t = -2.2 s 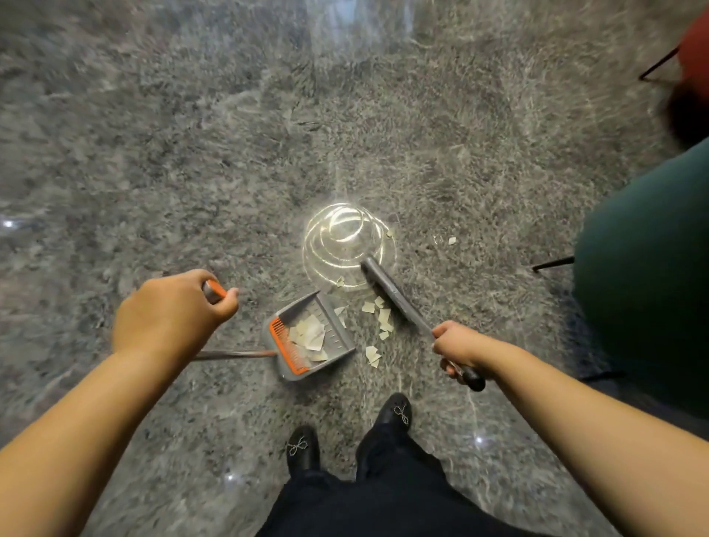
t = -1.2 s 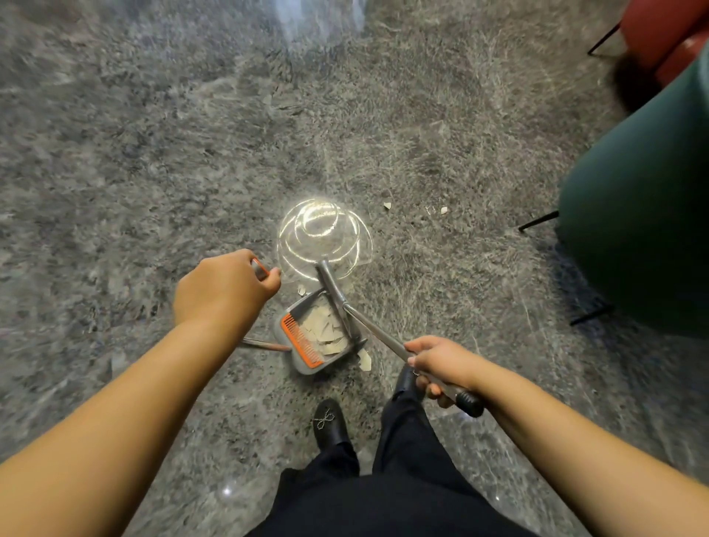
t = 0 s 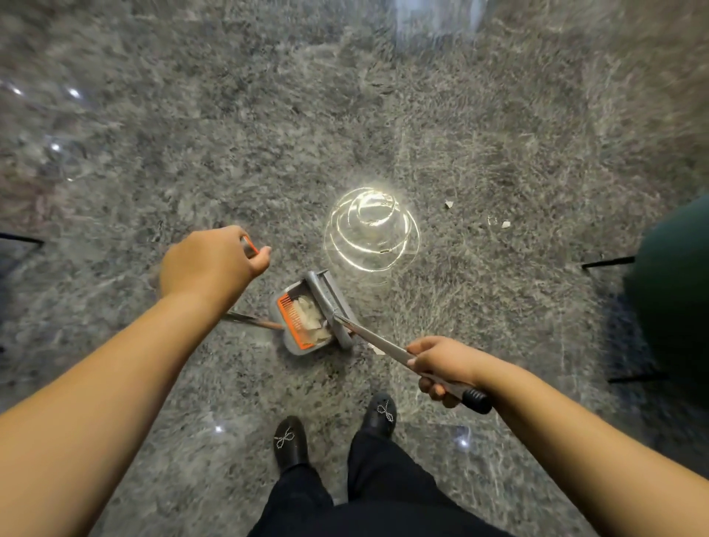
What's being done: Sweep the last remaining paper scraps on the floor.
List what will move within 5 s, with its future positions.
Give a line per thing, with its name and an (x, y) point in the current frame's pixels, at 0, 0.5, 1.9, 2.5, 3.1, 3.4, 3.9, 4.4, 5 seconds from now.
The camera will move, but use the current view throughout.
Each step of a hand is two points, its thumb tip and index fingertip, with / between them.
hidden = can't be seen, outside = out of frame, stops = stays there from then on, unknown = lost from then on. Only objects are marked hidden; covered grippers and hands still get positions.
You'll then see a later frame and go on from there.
grey and orange long-handled dustpan: (304, 318) (284, 355) (171, 352) (211, 250) (186, 243) (178, 232) (316, 148) (460, 86) (492, 63)
grey broom with metal handle: (374, 340) (396, 357) (341, 336) (381, 231) (265, 272) (258, 268) (397, 199) (567, 159) (574, 137)
pile of white paper scraps: (311, 317) (311, 317) (225, 332) (235, 272) (235, 272) (230, 262) (335, 200) (421, 162) (425, 159)
left hand: (269, 244)/(246, 254) (235, 286)/(212, 291) (114, 277)/(90, 291) (170, 176)/(149, 184) (144, 179)/(122, 191) (132, 170)/(112, 182) (273, 84)/(255, 91) (453, 31)/(429, 38) outside
right hand: (412, 363)/(402, 356) (422, 399)/(416, 387) (357, 375)/(360, 355) (399, 260)/(393, 259) (293, 295)/(290, 285) (283, 297)/(284, 284) (414, 234)/(414, 225) (582, 188)/(575, 187) (586, 166)/(580, 156)

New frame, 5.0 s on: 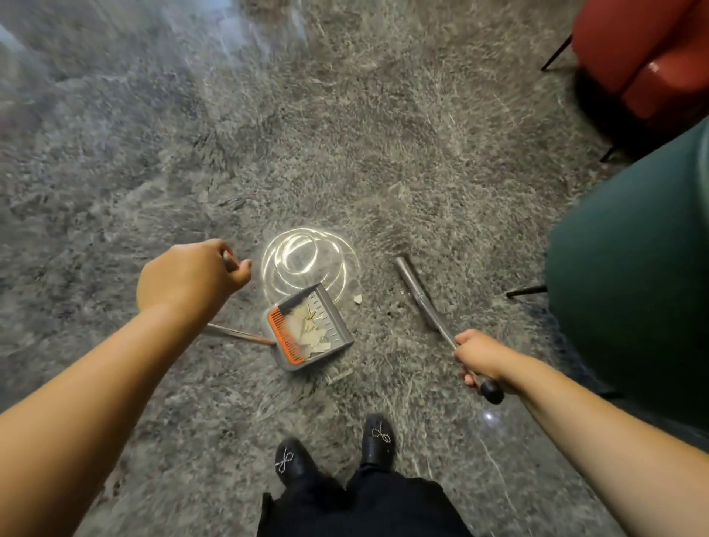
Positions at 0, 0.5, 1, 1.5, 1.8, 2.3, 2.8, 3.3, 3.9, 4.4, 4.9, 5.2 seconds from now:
grey and orange long-handled dustpan: (301, 329) (254, 317) (121, 285) outside outside outside outside outside outside outside outside outside
grey broom with metal handle: (436, 320) (325, 344) (235, 295) (71, 198) outside outside outside outside outside outside outside outside
pile of white paper scraps: (309, 329) (309, 329) (236, 288) (112, 233) (44, 190) outside outside outside outside outside outside outside
left hand: (252, 257)/(230, 267) (228, 240)/(207, 253) (42, 240)/(32, 262) outside outside outside outside outside outside outside outside outside
right hand: (464, 355)/(453, 351) (357, 371)/(346, 366) (267, 319)/(257, 310) (114, 209)/(102, 209) (31, 118)/(26, 125) outside outside outside outside outside outside outside

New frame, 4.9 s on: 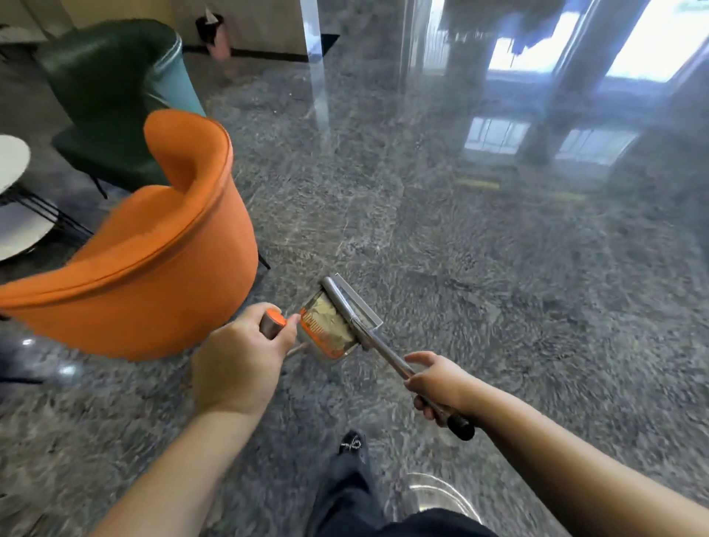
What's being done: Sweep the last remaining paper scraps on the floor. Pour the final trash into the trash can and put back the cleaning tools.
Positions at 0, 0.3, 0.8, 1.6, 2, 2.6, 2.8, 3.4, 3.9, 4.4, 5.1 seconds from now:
grey and orange long-handled dustpan: (328, 324) (334, 194) (342, 99) (285, 22) (274, 0) outside outside outside outside outside outside
grey broom with metal handle: (383, 349) (378, 241) (370, 135) (310, 55) (297, 28) (263, 8) (257, 1) outside outside outside outside
pile of white paper scraps: (331, 320) (336, 191) (343, 96) (285, 21) outside outside outside outside outside outside outside
left hand: (300, 314)/(285, 322) (314, 184)/(300, 184) (328, 88)/(320, 88) (273, 13)/(270, 19) outside outside outside outside outside outside outside
right hand: (414, 383)/(405, 356) (400, 261)/(394, 249) (389, 142)/(382, 141) (323, 58)/(320, 60) (308, 29)/(304, 32) (273, 7)/(270, 11) (266, 0)/(264, 5) outside outside outside outside

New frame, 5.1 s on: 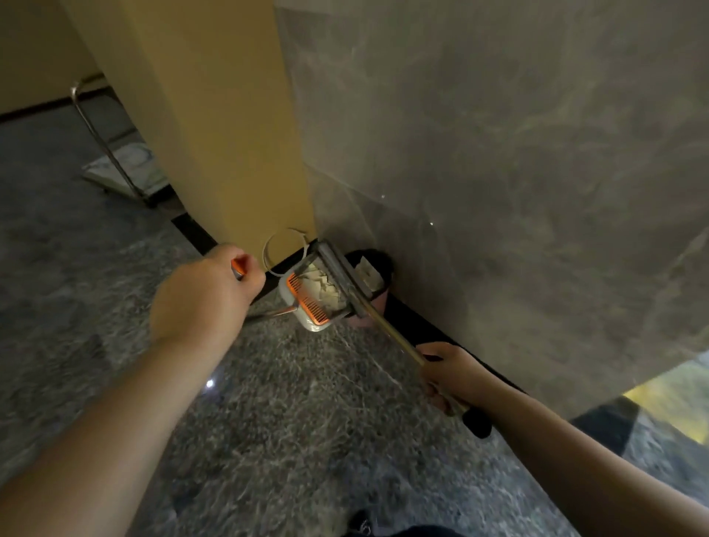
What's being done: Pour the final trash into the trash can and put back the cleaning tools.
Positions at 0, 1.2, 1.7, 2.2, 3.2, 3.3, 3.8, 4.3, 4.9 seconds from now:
grey and orange long-handled dustpan: (315, 292) (452, 165) (467, 163) (486, 166) (481, 166) (483, 166) (478, 164) (479, 162) (472, 165)
grey broom with metal handle: (384, 326) (474, 210) (486, 208) (489, 206) (494, 206) (496, 203) (500, 203) (499, 203) (499, 196)
pile of white paper scraps: (322, 287) (456, 165) (471, 164) (487, 168) (492, 173) (492, 175) (494, 176) (497, 176) (494, 181)
left hand: (250, 257)/(243, 265) (442, 180)/(436, 185) (461, 169)/(449, 176) (478, 142)/(469, 143) (472, 135)/(455, 138) (478, 146)/(461, 148) (466, 135)/(455, 138) (467, 130)/(455, 133) (462, 144)/(450, 145)
right hand: (425, 371)/(417, 363) (501, 226)/(490, 223) (511, 224)/(496, 221) (508, 226)/(498, 220) (511, 224)/(497, 222) (512, 223)/(498, 217) (515, 228)/(514, 224) (515, 228)/(513, 223) (514, 220)/(506, 215)

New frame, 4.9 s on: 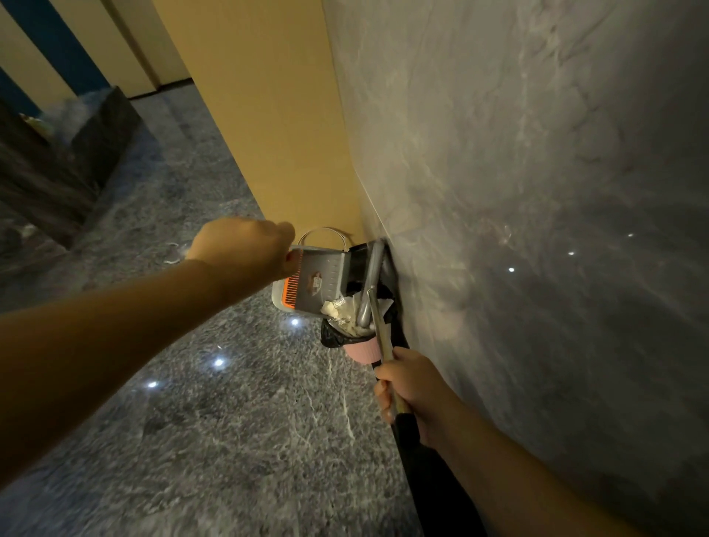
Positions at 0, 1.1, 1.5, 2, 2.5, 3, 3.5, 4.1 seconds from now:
grey and orange long-handled dustpan: (310, 281) (295, 298) (283, 300) (283, 300) (264, 312) (182, 372) (82, 450) (128, 509)
grey broom with metal handle: (381, 329) (377, 337) (377, 336) (371, 335) (347, 339) (283, 378) (174, 443) (140, 511)
left hand: (299, 248)/(274, 247) (265, 232)/(238, 239) (248, 235)/(222, 244) (244, 231)/(216, 241) (215, 240)/(186, 253) (127, 296)/(99, 306) (40, 368)/(21, 377) (126, 410)/(105, 416)
right hand: (378, 378)/(371, 364) (393, 391)/(388, 376) (390, 388)/(385, 373) (384, 381)/(375, 366) (362, 390)/(351, 365) (304, 424)/(301, 408) (191, 481)/(184, 471) (151, 493)/outside

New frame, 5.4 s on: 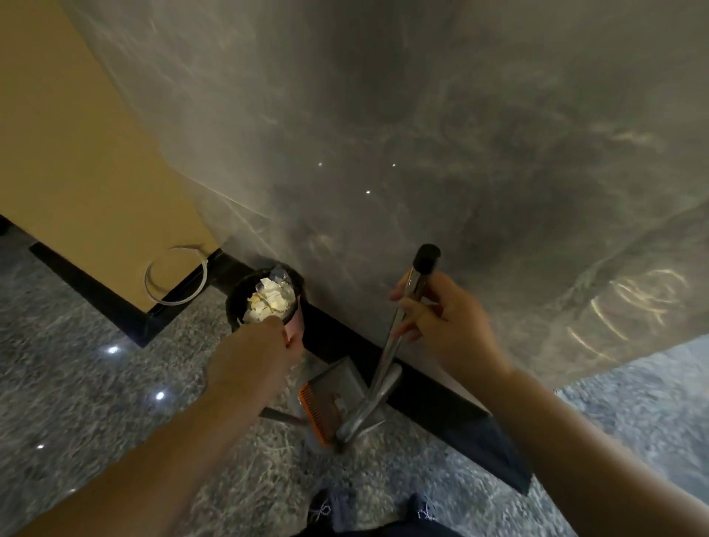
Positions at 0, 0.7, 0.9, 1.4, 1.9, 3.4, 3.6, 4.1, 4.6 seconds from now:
grey and orange long-handled dustpan: (332, 401) (313, 361) (328, 359) (365, 362) (395, 348) (418, 333) (416, 334) (409, 336) (407, 334)
grey broom with metal handle: (389, 349) (380, 345) (400, 346) (448, 348) (453, 361) (456, 348) (456, 348) (453, 345) (451, 343)
left hand: (298, 324)/(276, 339) (302, 311)/(291, 316) (318, 309)/(310, 306) (337, 301)/(330, 308) (384, 307)/(376, 303) (404, 303)/(393, 277) (397, 301)/(387, 276) (393, 299)/(377, 268) (393, 308)/(378, 276)
right hand: (402, 300)/(398, 290) (409, 292)/(416, 283) (437, 302)/(440, 290) (464, 309)/(479, 305) (474, 310)/(482, 307) (477, 299)/(483, 289) (476, 297)/(481, 289) (475, 289)/(479, 284) (469, 291)/(479, 285)

